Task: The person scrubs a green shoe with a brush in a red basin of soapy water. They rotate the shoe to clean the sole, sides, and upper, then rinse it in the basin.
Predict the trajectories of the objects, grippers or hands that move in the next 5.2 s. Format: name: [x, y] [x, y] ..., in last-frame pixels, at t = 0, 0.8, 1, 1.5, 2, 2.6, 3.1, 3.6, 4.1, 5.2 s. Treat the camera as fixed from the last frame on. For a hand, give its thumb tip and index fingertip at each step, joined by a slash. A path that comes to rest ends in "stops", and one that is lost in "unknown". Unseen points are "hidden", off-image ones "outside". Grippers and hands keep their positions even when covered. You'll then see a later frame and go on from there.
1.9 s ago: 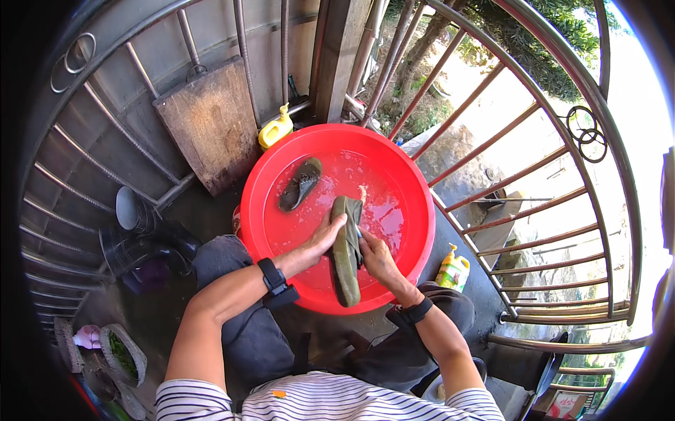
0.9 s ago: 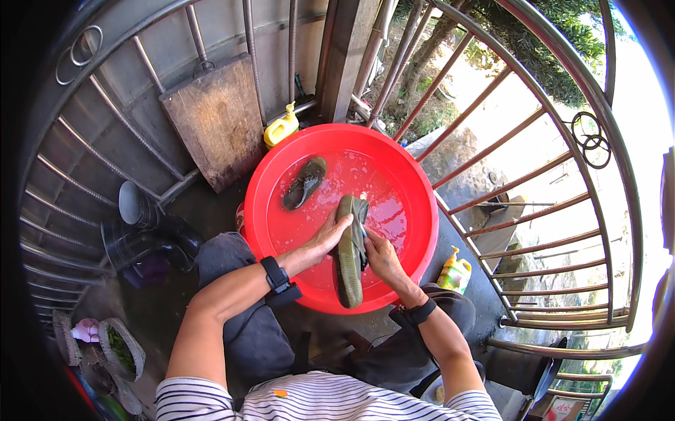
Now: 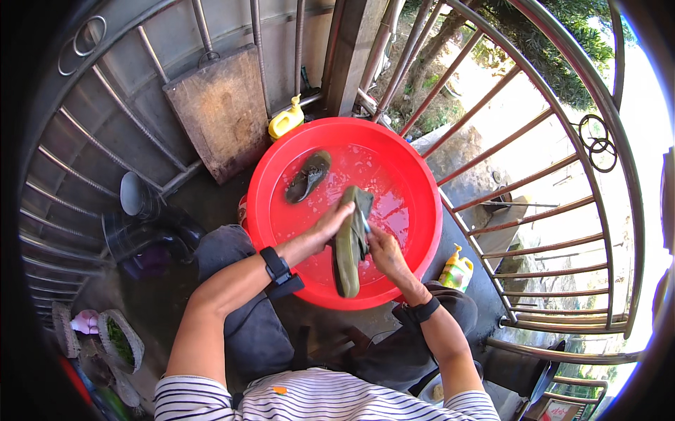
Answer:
green canvas shoe: [350, 240] [354, 245] [343, 229] [352, 245] [340, 230] [345, 231] [331, 228] [330, 222] [330, 231] [334, 228]
light blue scrub brush: [365, 224] [369, 229] [356, 232] [368, 231] [356, 236] [360, 240] [356, 228] [422, 217] [374, 229] [351, 229]
left hand: [348, 200]/[348, 198] [356, 208]/[346, 195] [346, 199]/[344, 194] [355, 206]/[345, 194] [344, 197]/[343, 193] [347, 194]/[337, 182] [332, 190]/[346, 200] [329, 179]/[358, 190] [329, 186]/[352, 198] [336, 188]/[354, 204]
right hand: [367, 239]/[361, 226] [371, 238]/[366, 224] [362, 243]/[355, 230] [368, 239]/[362, 229] [359, 245]/[353, 231] [364, 241]/[357, 229] [364, 247]/[358, 233] [437, 235]/[420, 227] [388, 261]/[387, 230] [362, 244]/[358, 227]

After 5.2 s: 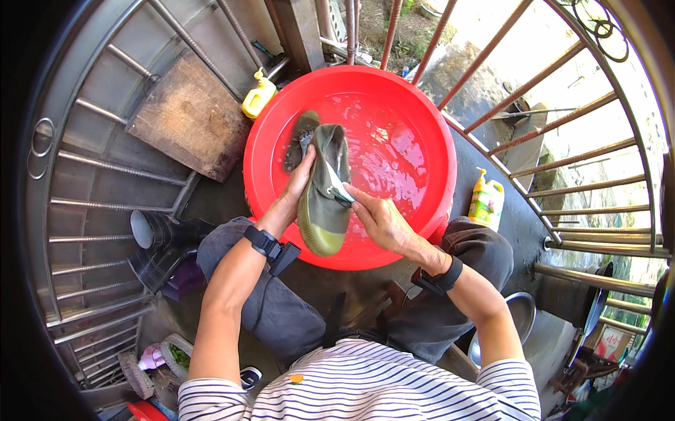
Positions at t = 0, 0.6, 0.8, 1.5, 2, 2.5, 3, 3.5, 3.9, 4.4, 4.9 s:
green canvas shoe: [326, 191] [329, 200] [333, 206] [326, 221] [328, 146] [306, 119] [322, 125] [328, 135] [326, 137] [337, 143] [343, 150]
light blue scrub brush: [341, 187] [357, 179] [415, 127] [353, 172] [383, 140] [364, 129] [338, 158] [347, 171] [345, 189] [352, 167] [358, 168]
left hand: [313, 148]/[341, 158] [321, 156]/[346, 165] [329, 162]/[358, 173] [342, 192]/[370, 219] [294, 146]/[333, 140] [267, 121]/[302, 112] [289, 117]/[324, 120] [298, 122]/[324, 126] [299, 124]/[326, 133] [311, 130]/[335, 137] [317, 135]/[343, 143]
right hand: [356, 201]/[349, 183] [377, 196]/[366, 180] [416, 160]/[419, 125] [376, 194]/[384, 189] [374, 168]/[375, 184] [379, 160]/[381, 151] [357, 184]/[350, 159] [358, 183]/[354, 167] [362, 194]/[354, 180] [366, 188]/[363, 172] [370, 186]/[367, 170]

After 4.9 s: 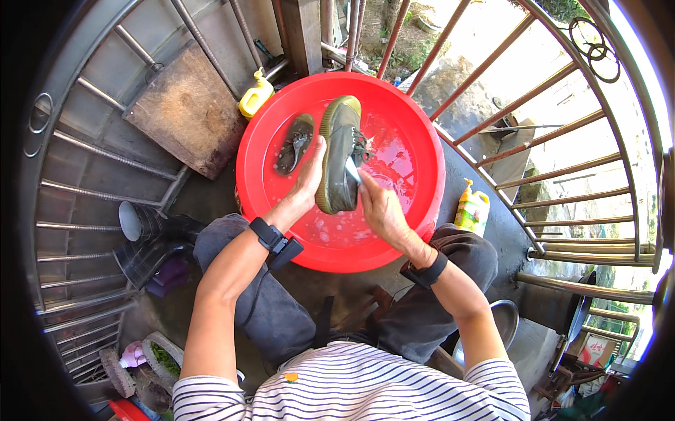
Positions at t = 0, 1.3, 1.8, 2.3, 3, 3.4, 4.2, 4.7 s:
green canvas shoe: [340, 154] [303, 120] [341, 154] [346, 176] [342, 148] [344, 159] [289, 146] [302, 134]
light blue scrub brush: [354, 172] [400, 167] [347, 208] [346, 221] [350, 204] [353, 211] [362, 213] [360, 179]
left hand: [316, 137]/[339, 147] [265, 118]/[297, 115] [309, 141]/[335, 154] [327, 153]/[346, 168] [312, 133]/[337, 145] [319, 146]/[334, 155] [259, 129]/[287, 133] [268, 123]/[296, 123]
right hand: [365, 189]/[363, 174] [416, 192]/[408, 187] [356, 221]/[373, 215] [349, 227]/[360, 222] [355, 216]/[364, 215] [353, 216]/[368, 218] [356, 226]/[362, 226] [362, 187]/[366, 197]

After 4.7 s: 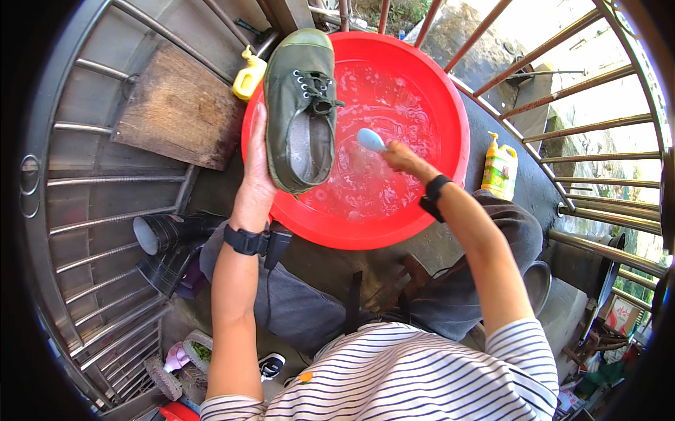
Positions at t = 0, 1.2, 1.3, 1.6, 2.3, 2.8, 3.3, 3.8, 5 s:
green canvas shoe: [301, 111] [352, 149] [352, 150] [345, 136] [339, 159] [330, 170] [328, 175] [323, 178] [353, 106]
light blue scrub brush: [377, 144] [369, 178] [371, 172] [372, 129] [349, 128] [348, 149] [346, 158] [350, 167] [364, 164]
left hand: [258, 106]/[291, 99] [311, 110]/[348, 123] [307, 108]/[348, 122] [302, 94]/[340, 91] [293, 102]/[331, 103] [289, 115]/[324, 119] [294, 118]/[328, 125] [291, 117]/[325, 125] [314, 126]/[325, 119]
right hand: [381, 153]/[386, 163] [377, 183]/[387, 175] [376, 179]/[385, 172] [379, 135]/[373, 148] [367, 154]/[359, 129] [362, 161]/[350, 146] [364, 170]/[349, 160] [364, 181]/[349, 167] [376, 174]/[364, 153]

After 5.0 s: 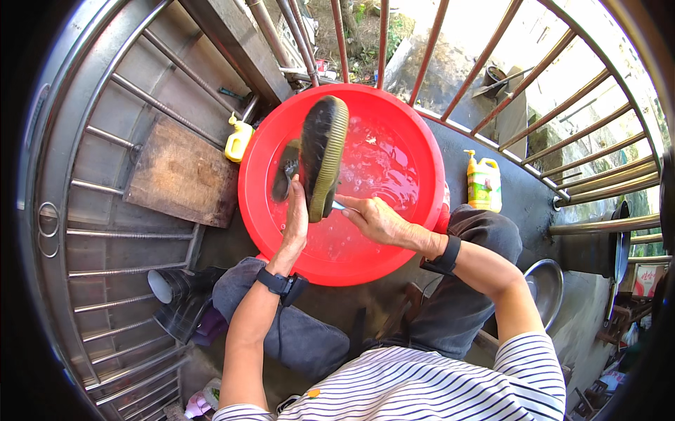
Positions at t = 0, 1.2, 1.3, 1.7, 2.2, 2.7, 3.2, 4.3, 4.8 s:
green canvas shoe: [323, 157] [310, 131] [312, 142] [310, 135] [313, 141] [315, 144] [300, 137] [308, 139] [292, 145]
light blue scrub brush: [337, 205] [327, 187] [324, 200] [338, 198] [339, 205] [332, 204] [332, 196] [341, 184] [354, 166]
left hand: [291, 179]/[303, 172] [291, 154]/[304, 153] [294, 157]/[305, 161] [295, 158]/[305, 160] [296, 163]/[304, 163] [299, 165]/[303, 161] [297, 165]/[296, 158] [295, 161]/[309, 156] [265, 168]/[308, 157]
right hand: [348, 212]/[337, 196] [345, 204]/[330, 178] [343, 216]/[328, 192] [342, 196]/[329, 195] [344, 203]/[326, 204] [345, 212]/[330, 202] [345, 204]/[331, 186] [351, 197]/[342, 177] [371, 163]/[372, 181]

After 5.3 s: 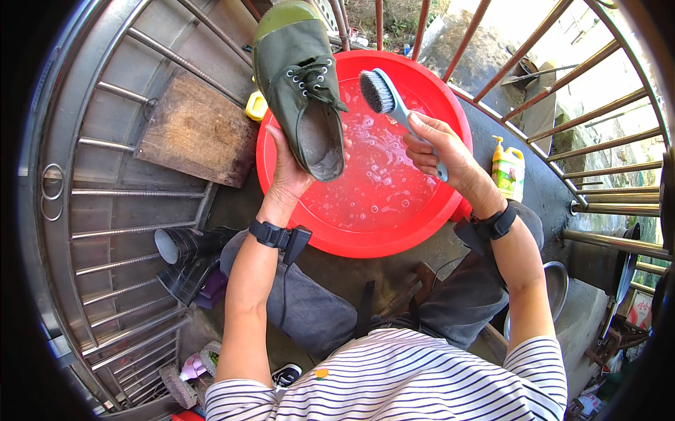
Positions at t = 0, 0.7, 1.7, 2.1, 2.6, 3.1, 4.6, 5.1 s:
green canvas shoe: [299, 88] [346, 112] [337, 143] [360, 177] [368, 195] [367, 194] [378, 189] [352, 183]
light blue scrub brush: [399, 114] [359, 161] [410, 98] [375, 134] [373, 148] [349, 171] [378, 137] [353, 112]
left hand: [262, 127]/[329, 112] [311, 116]/[334, 122] [310, 139]/[349, 154] [337, 160]/[371, 183] [348, 177]/[370, 200] [357, 196]/[350, 184] [370, 168]/[362, 187] [336, 137]/[383, 152]
right hand: [414, 116]/[405, 124] [396, 179]/[367, 151] [406, 115]/[406, 106] [379, 169]/[394, 141] [395, 169]/[400, 169] [375, 189]/[379, 184] [396, 157]/[390, 157] [383, 145]/[376, 147]

